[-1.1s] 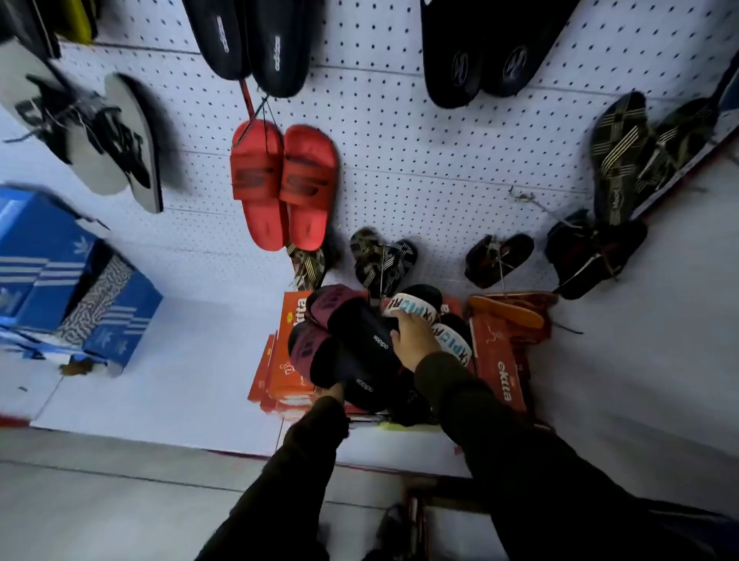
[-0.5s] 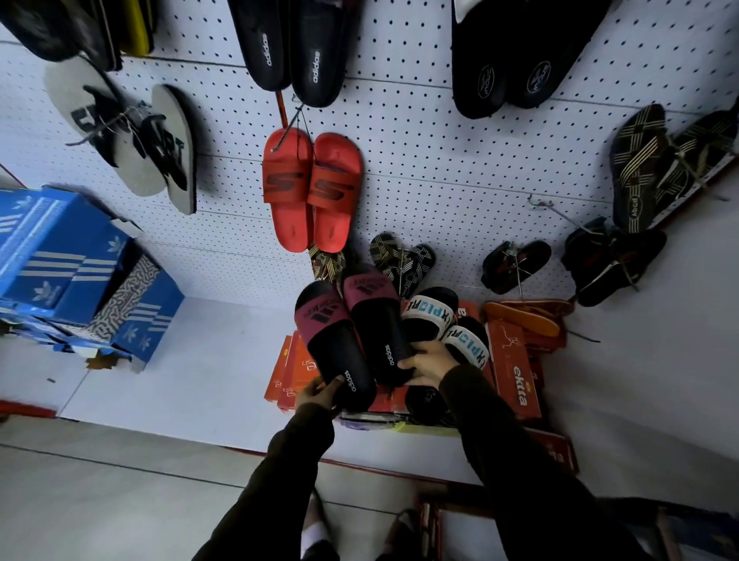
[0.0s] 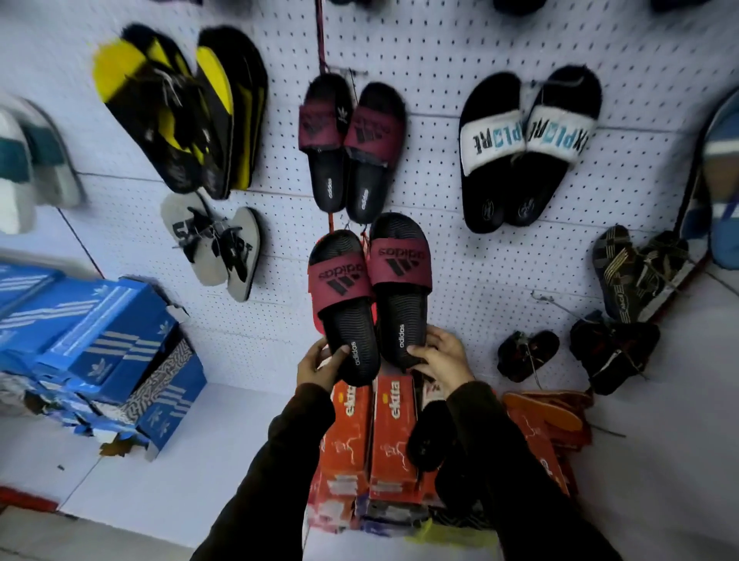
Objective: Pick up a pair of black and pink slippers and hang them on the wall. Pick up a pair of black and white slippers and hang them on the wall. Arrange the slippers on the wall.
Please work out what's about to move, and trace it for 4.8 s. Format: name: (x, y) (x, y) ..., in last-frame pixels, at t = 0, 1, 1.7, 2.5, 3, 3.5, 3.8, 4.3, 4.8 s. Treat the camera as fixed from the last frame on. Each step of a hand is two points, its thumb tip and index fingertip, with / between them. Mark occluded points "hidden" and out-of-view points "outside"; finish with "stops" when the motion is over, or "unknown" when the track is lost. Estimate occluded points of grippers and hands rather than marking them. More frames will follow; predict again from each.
pair of black and pink slippers: (372, 295) (333, 157) stops
pair of black and white slippers: (436, 440) (436, 440) (446, 402) (470, 425) (492, 366) (567, 216) (612, 118) (558, 161) (550, 143)
left hand: (346, 350)/(336, 340) (302, 205)/(295, 200) (382, 366)/(376, 359) (429, 455)/(419, 450) (441, 414)/(437, 408) (474, 291)/(459, 275) (500, 212)/(480, 201) (486, 225)/(466, 217) (527, 174)/(520, 132)
right hand: (407, 352)/(414, 328) (367, 226)/(377, 209) (432, 371)/(436, 364) (473, 495)/(479, 484) (497, 435)/(506, 409) (556, 304)/(573, 277) (595, 229)/(615, 201) (568, 234)/(583, 219) (560, 181)/(580, 140)

